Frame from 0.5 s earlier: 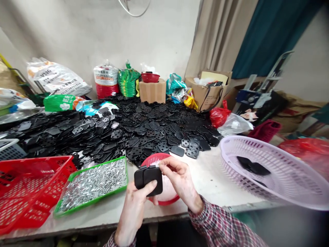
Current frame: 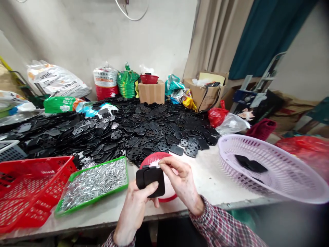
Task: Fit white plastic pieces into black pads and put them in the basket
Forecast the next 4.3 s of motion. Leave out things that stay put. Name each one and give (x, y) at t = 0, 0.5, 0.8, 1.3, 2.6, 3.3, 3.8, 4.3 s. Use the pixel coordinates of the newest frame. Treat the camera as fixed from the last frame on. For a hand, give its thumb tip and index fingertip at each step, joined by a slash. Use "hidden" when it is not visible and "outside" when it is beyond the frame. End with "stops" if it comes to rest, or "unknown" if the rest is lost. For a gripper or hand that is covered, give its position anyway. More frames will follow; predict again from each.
black plastic pad: (154, 183) (152, 200) (153, 203) (153, 203) (158, 212) (263, 181) stops
black plastic pad: (141, 179) (141, 183) (141, 182) (141, 184) (148, 187) (139, 182) (142, 181) (152, 183)
small white plastic piece: (157, 165) (156, 173) (156, 173) (157, 176) hidden hidden hidden hidden
left hand: (159, 181)/(160, 177) (159, 189)/(158, 183) (158, 190)/(157, 186) (157, 192)/(157, 187) (163, 196)/(164, 190) (138, 178)/(140, 173) (141, 178)/(143, 172) (153, 180)/(156, 173)
right hand: (161, 164)/(158, 168) (159, 171)/(155, 173) (160, 172)/(156, 172) (160, 174)/(156, 179) (161, 186)/(152, 184) (212, 160)/(206, 157) (163, 181)/(161, 183) (156, 171)/(152, 167)

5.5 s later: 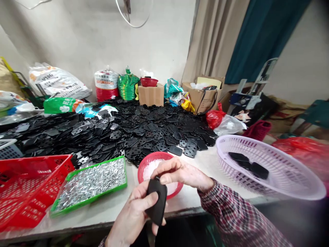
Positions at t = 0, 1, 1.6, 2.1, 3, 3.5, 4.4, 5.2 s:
black plastic pad: (156, 201) (252, 161) (252, 161) hidden hidden hidden hidden hidden
stack of black plastic pads: hidden hidden (163, 141) (134, 143) (140, 144) (146, 139) (147, 137) (132, 145)
left hand: (160, 189)/(165, 187) (141, 165)/(142, 163) (145, 147)/(145, 146) (134, 142)/(136, 140) (140, 141)/(141, 141) (144, 134)/(148, 135) (152, 142)/(146, 128) (135, 142)/(135, 140)

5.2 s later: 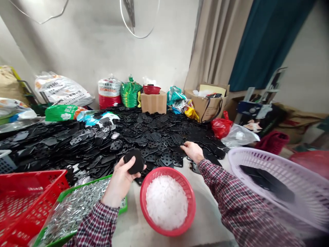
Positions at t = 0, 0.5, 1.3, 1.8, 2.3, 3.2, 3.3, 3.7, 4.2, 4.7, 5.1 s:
stack of black plastic pads: (134, 161) (127, 165) (127, 165) (115, 173) (104, 191) (104, 196) (103, 197) (110, 203) (110, 204) (115, 196) (123, 185)
left hand: (137, 158)/(137, 154) (131, 157)/(135, 154) (134, 158)/(134, 155) (116, 163)/(121, 162) (107, 180)/(112, 177) (110, 184)/(112, 182) (110, 184)/(113, 182) (114, 189)/(117, 186) (114, 190)/(117, 187) (120, 183)/(123, 179) (134, 184)/(132, 174)
right hand: (180, 146)/(181, 148) (163, 168)/(163, 154) (152, 147)/(151, 146) (177, 168)/(176, 174) (178, 162)/(174, 164) (154, 148)/(148, 146) (155, 149)/(149, 148) (138, 184)/(137, 166) (136, 168)/(133, 164) (153, 151)/(148, 150) (157, 148)/(154, 146)

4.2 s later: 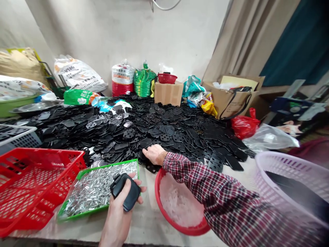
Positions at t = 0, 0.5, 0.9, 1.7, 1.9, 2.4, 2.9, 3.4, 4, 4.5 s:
stack of black plastic pads: (126, 191) (132, 184) (140, 175) (160, 184) (162, 190) (162, 192) (162, 209) (106, 237) outside outside
left hand: (131, 178)/(133, 176) (137, 173)/(139, 169) (152, 176)/(149, 165) (166, 185)/(165, 177) (164, 184)/(160, 170) (175, 199)/(156, 176) unknown
right hand: (148, 159)/(146, 154) (167, 143)/(162, 142) (173, 142)/(169, 139) (174, 172)/(167, 166) (170, 177)/(166, 172) (187, 191)/(183, 179) (174, 240)/(167, 195) (175, 198)/(175, 192) (176, 199)/(176, 203) (173, 203)/(173, 206)

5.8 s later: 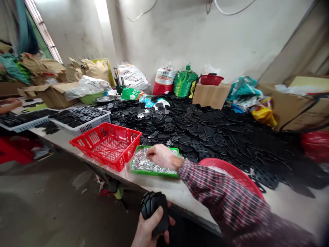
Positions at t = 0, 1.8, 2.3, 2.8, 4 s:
stack of black plastic pads: (155, 211) hidden (175, 175) (186, 184) (218, 189)

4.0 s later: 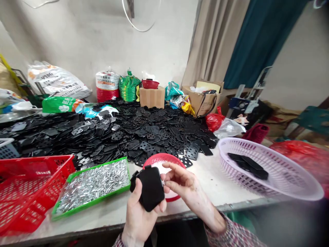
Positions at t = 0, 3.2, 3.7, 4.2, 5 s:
stack of black plastic pads: (148, 188) hidden (153, 168) (158, 172) (168, 183)
small white plastic piece: (163, 183) (166, 150) (169, 149) (173, 155) hidden
right hand: (166, 181)/(163, 166) (170, 148)/(172, 136) (172, 148)/(172, 135) (175, 157)/(169, 146) (187, 170)/(173, 166)

